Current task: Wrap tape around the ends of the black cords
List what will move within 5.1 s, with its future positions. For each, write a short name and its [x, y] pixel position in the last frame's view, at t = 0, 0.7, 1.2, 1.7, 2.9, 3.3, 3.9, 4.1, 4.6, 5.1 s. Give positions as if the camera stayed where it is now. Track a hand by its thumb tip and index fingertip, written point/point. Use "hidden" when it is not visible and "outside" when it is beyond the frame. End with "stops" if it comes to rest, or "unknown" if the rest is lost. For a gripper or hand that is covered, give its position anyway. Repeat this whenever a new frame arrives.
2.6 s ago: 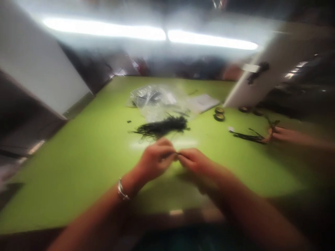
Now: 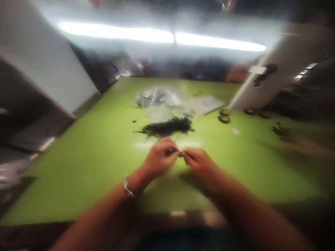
black tape roll: [169, 152] [168, 152] [168, 151] [169, 163] hidden [167, 198] [163, 162] [163, 165] [163, 161] [163, 160]
black cord: [181, 153] [182, 150] [182, 154] [184, 152] hidden [260, 179] [235, 149] [235, 148] [235, 144] [235, 144]
left hand: [179, 152]/[181, 153] [182, 152]/[178, 153] [181, 151]/[180, 155] [181, 153]/[178, 156] outside [189, 209]/[185, 212] [172, 150]/[170, 154] [173, 150]/[171, 156] [171, 147]/[172, 153] [171, 146]/[173, 152]
right hand: [182, 154]/[183, 162] [186, 152]/[184, 153] [184, 154]/[186, 163] [189, 152]/[185, 150] [215, 209]/[208, 199] [253, 181]/[241, 175] [233, 147]/[235, 156] [233, 144]/[235, 149] [170, 122]/[169, 124] [181, 127]/[179, 131]

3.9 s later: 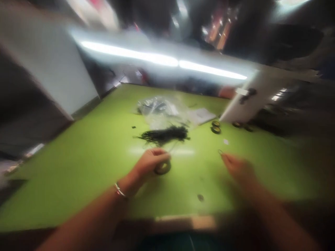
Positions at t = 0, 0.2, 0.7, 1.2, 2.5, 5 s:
black cord: hidden hidden hidden [175, 143] [173, 158] hidden
right hand: [222, 155]/[225, 163] [223, 152]/[224, 157] [167, 130]/[166, 132] [178, 135]/[176, 139] [173, 158]/[175, 163] unknown

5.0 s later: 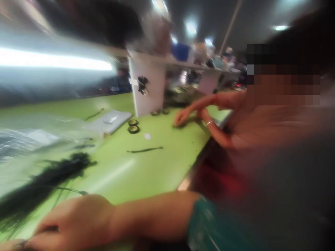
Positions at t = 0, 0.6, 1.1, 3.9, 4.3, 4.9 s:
black cord: hidden hidden [12, 250] outside outside outside

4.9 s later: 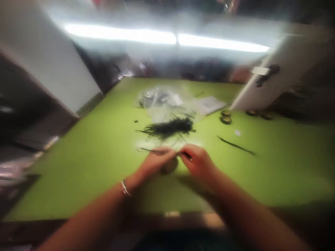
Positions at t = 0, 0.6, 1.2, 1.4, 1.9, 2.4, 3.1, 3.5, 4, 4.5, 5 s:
black tape roll: [169, 165] [166, 165] [163, 164] [163, 165] [164, 165] [165, 166] hidden hidden [163, 155] hidden hidden
black cord: [167, 153] [167, 154] [169, 153] [169, 153] [176, 156] [174, 153] [174, 155] [174, 154] [175, 153] [180, 150] [178, 151]
left hand: [178, 152]/[175, 159] [175, 153]/[172, 158] [174, 156]/[174, 157] [174, 151]/[172, 158] [177, 158]/[177, 158] [174, 151]/[174, 157] [176, 159]/[174, 158] [173, 154]/[170, 157] [175, 157]/[175, 156] [172, 154]/[173, 156] [175, 157]/[177, 154]
right hand: [181, 155]/[180, 159] [177, 157]/[174, 155] [187, 152]/[181, 152] [185, 152]/[178, 150] [180, 156]/[182, 164] [183, 155]/[178, 153] [185, 153]/[182, 156] [178, 155]/[177, 153] [182, 153]/[179, 156] [187, 146]/[181, 142] [184, 152]/[179, 152]

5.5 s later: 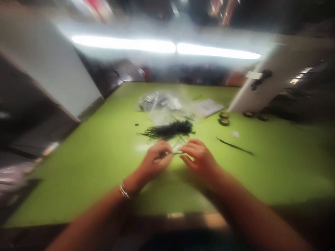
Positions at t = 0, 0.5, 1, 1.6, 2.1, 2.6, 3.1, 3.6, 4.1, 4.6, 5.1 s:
black tape roll: hidden [169, 160] [163, 157] [166, 165] [166, 157] [164, 166] hidden hidden hidden [162, 154] hidden
left hand: [174, 155]/[173, 158] [177, 158]/[177, 156] [175, 157]/[173, 159] [176, 156]/[174, 160] [176, 159]/[179, 155] [176, 157]/[171, 161] [176, 158]/[176, 146] [176, 154]/[173, 158] [175, 158]/[176, 145] [176, 155]/[175, 156] [177, 158]/[177, 154]
right hand: [181, 155]/[178, 151] [186, 154]/[183, 155] [179, 158]/[177, 160] [184, 156]/[179, 155] [181, 156]/[182, 162] [181, 158]/[180, 158] [184, 154]/[181, 155] [181, 156]/[180, 157] [184, 153]/[182, 155] [179, 157]/[176, 155] [182, 155]/[182, 159]

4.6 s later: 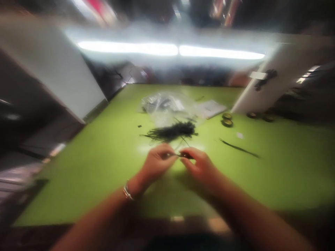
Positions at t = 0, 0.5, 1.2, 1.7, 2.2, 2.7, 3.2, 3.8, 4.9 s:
black tape roll: [164, 156] hidden hidden hidden hidden [189, 183] [187, 180] [185, 175] [174, 162]
black cord: [178, 155] [181, 156] [183, 162] [220, 175] [279, 196] [239, 158] [231, 158] [233, 152] [232, 146]
left hand: [178, 157]/[177, 158] [179, 160]/[179, 155] [182, 164]/[180, 165] outside outside [201, 177]/[192, 180] [198, 175]/[190, 178] [197, 169]/[190, 175] [184, 151]/[180, 157]
right hand: [182, 159]/[178, 157] [185, 157]/[184, 161] [183, 164]/[188, 172] outside [292, 218]/[262, 207] [257, 139]/[248, 138] [222, 159]/[222, 159] [222, 151]/[224, 151] [214, 140]/[213, 137]

